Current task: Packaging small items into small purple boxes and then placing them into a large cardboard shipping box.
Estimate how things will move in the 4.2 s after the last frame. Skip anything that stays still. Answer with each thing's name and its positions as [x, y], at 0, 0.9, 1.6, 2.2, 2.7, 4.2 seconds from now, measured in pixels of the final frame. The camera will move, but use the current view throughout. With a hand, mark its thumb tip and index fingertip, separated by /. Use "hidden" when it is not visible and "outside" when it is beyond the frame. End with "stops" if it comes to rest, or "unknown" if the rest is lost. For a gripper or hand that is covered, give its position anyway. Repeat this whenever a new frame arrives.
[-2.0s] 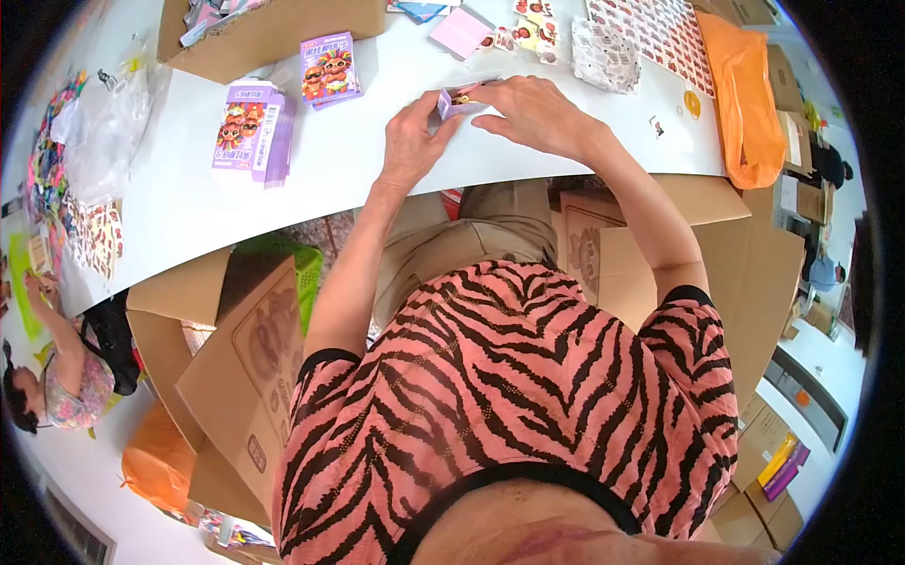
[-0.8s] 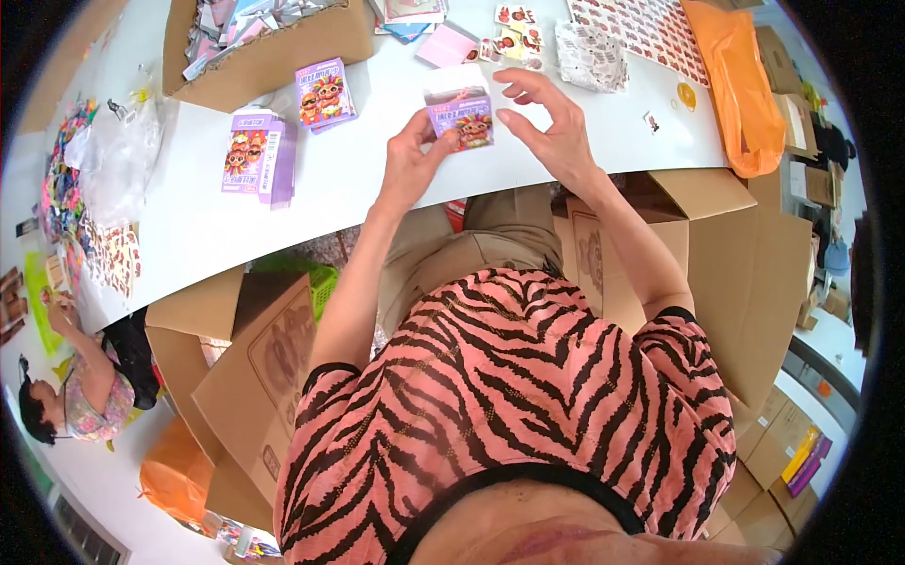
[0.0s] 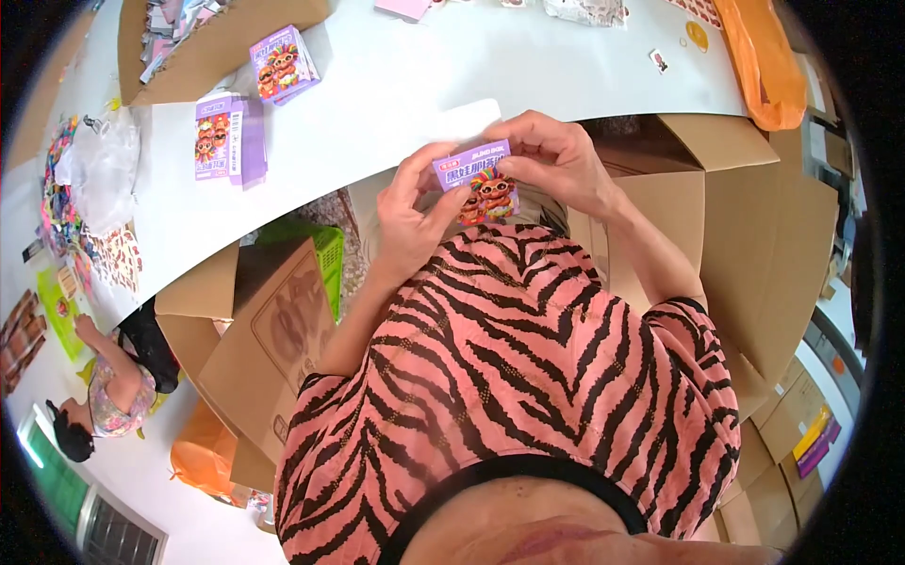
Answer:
small purple cartoon box: [477, 184] [477, 213] [480, 222] [485, 216] stops
left hand: [467, 191]/[445, 145] [463, 212]/[450, 180] [462, 219]/[462, 203] [466, 184]/[465, 176] [478, 183]/[472, 177] [468, 182]/[468, 170]
right hand: [500, 166]/[483, 141] [502, 213]/[481, 161] [504, 215]/[487, 200] [498, 183]/[485, 173] [503, 179]/[498, 180] [499, 177]/[493, 166]

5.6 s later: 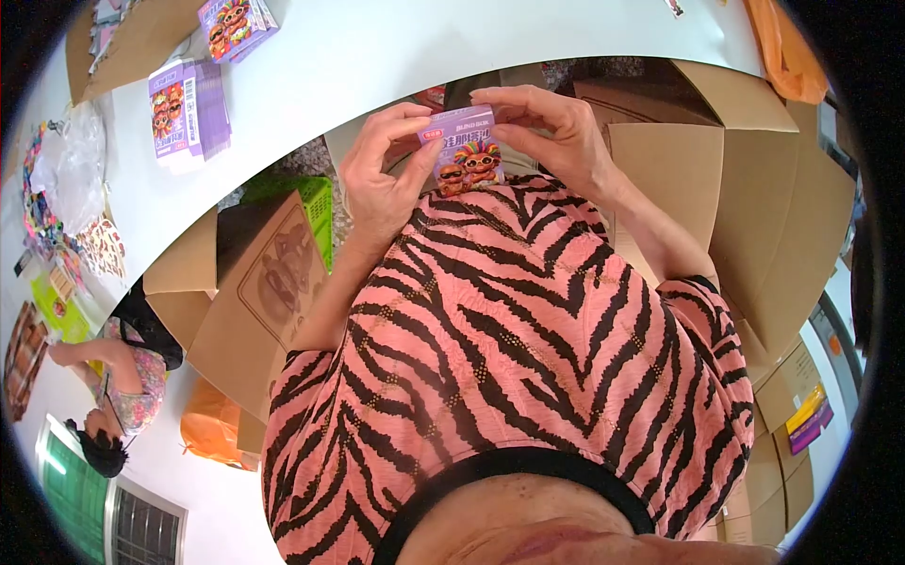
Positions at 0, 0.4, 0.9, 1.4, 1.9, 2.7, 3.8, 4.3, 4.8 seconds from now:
small purple cartoon box: [464, 153] [465, 154] [282, 27] [223, 13] [218, 19] stops
small purple cartoon box: [172, 114] [172, 114] [172, 114] [172, 114] [186, 90] [251, 95] [402, 46] [475, 104] [493, 147]
left hand: [438, 143]/[427, 123] [441, 142]/[433, 124] [328, 35]/[241, 5] [257, 7]/[184, 14] [221, 90]/[153, 95] [240, 102]/[232, 36] [454, 32]/outside [478, 99]/[420, 38] [498, 142]/[474, 103]
right hand: [498, 135]/[476, 110] [493, 130]/[482, 119] [393, 26]/[379, 8] [433, 55]/[419, 55] [450, 58]/[437, 58] [380, 11]/outside [464, 7]/outside [500, 60]/[481, 38] [523, 106]/[521, 95]

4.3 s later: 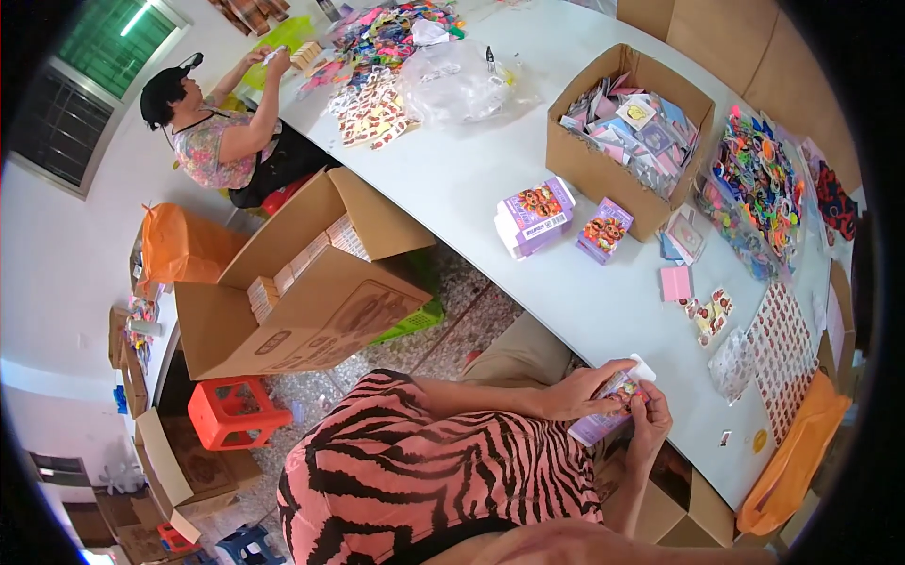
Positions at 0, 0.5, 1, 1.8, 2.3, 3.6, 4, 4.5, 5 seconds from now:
small purple cartoon box: [609, 404] [592, 428] [624, 391] [622, 403] [625, 408] [618, 388] [615, 390] [633, 388] [632, 327]
left hand: [616, 404]/[631, 357] [602, 427]/[610, 403] [617, 410]/[636, 364] [608, 418]/[628, 398] [607, 425]/[629, 404] [618, 399]/[630, 386] [618, 402]/[629, 391] [606, 372]/[643, 348] [613, 331]/[620, 315]
right hand: [634, 398]/[639, 381] [617, 426]/[622, 421] [641, 400]/[649, 397] [633, 412]/[644, 368] [674, 394]/[643, 380] [640, 395]/[642, 371] [645, 391]/[646, 373] [649, 369]/[640, 366] [641, 345]/[647, 329]

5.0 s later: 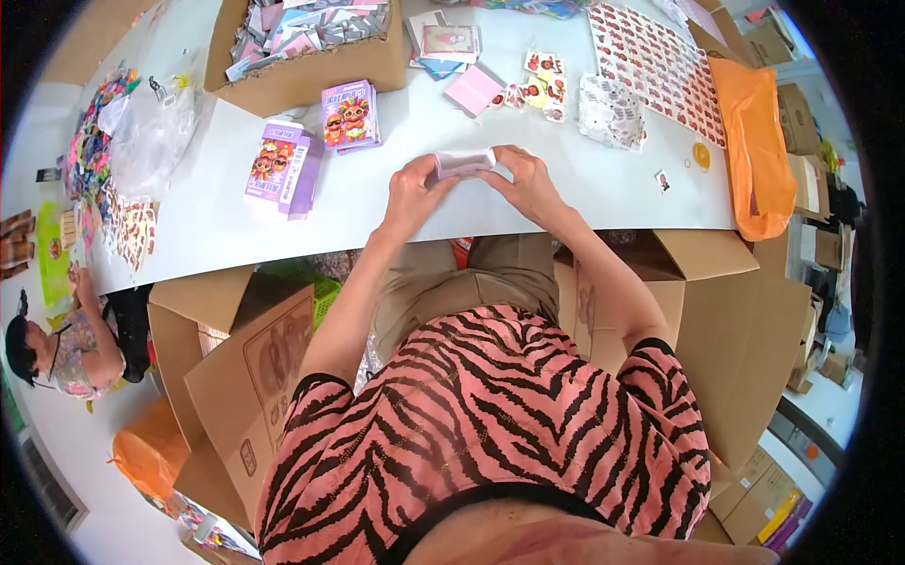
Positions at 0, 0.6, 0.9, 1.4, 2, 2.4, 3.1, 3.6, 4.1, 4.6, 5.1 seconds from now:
small purple cartoon box: [465, 165] [463, 151] [468, 150] [467, 149] [455, 150] [450, 156] [457, 152] stops
pink card packet: [475, 89] [475, 89] [465, 96] [456, 108] hidden hidden [460, 151] [463, 148] hidden hidden hidden
small cartoon sticker: hidden hidden hidden hidden hidden hidden [560, 89] [558, 88] [466, 145] [464, 143] hidden
right hand: [491, 173]/[482, 154] [476, 100]/[476, 56] [471, 93]/[465, 50] [500, 90]/[487, 79] [467, 147]/[452, 144] [469, 157]/[436, 141] [564, 95]/[555, 79] [560, 95]/[557, 83] [474, 157]/[469, 137] [495, 148]/[486, 142] [480, 151]/[468, 148]

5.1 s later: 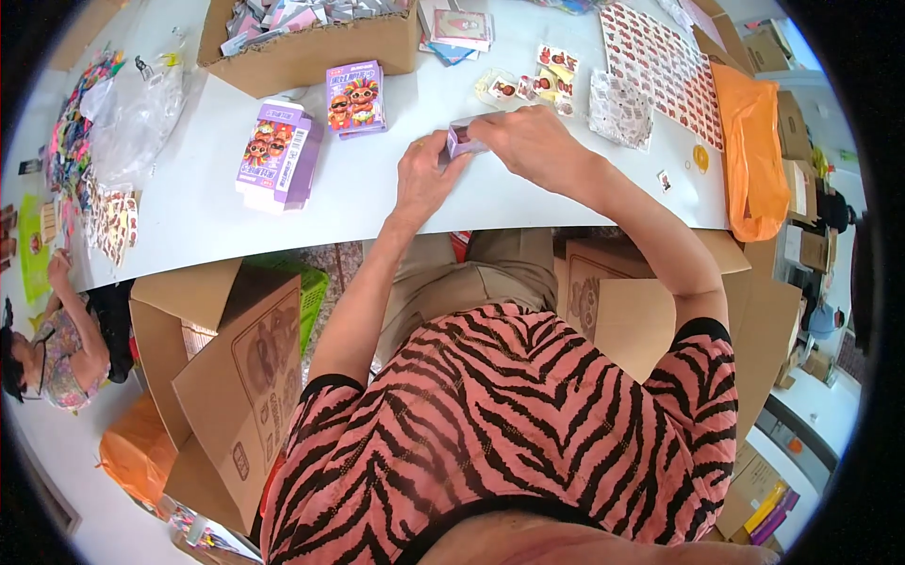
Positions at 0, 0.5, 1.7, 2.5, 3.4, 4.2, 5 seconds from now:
small clear sticker packet: hidden hidden [635, 90] [604, 87] [514, 98] hidden hidden
right hand: [494, 141]/[481, 137] [538, 104]/[528, 91] [636, 90]/[637, 87] [613, 93]/[609, 92] [524, 115]/[517, 104] [517, 135]/[497, 107] [526, 77]/[507, 61]

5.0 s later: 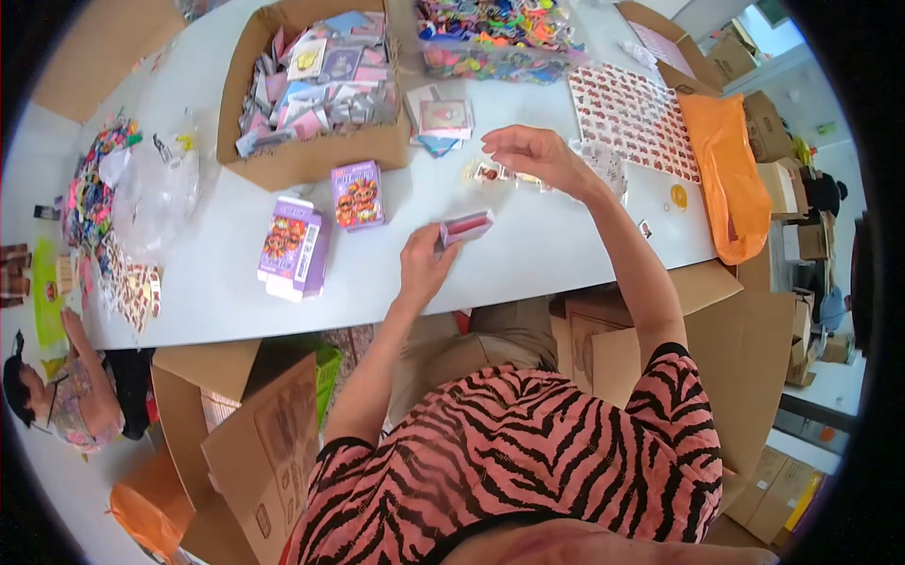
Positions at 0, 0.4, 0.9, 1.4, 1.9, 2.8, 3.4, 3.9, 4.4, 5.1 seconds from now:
gray cord with black and orange charm: hidden hidden hidden hidden hidden [491, 33] [478, 185] [471, 215] stops
right hand: [501, 164]/[484, 150] [510, 42]/[506, 29] [501, 34]/[493, 24] [495, 27]/[483, 23] outside [485, 23]/[495, 30] [489, 174]/[483, 171] [475, 209]/[474, 203] [475, 205]/[466, 197] [477, 199]/[469, 191]

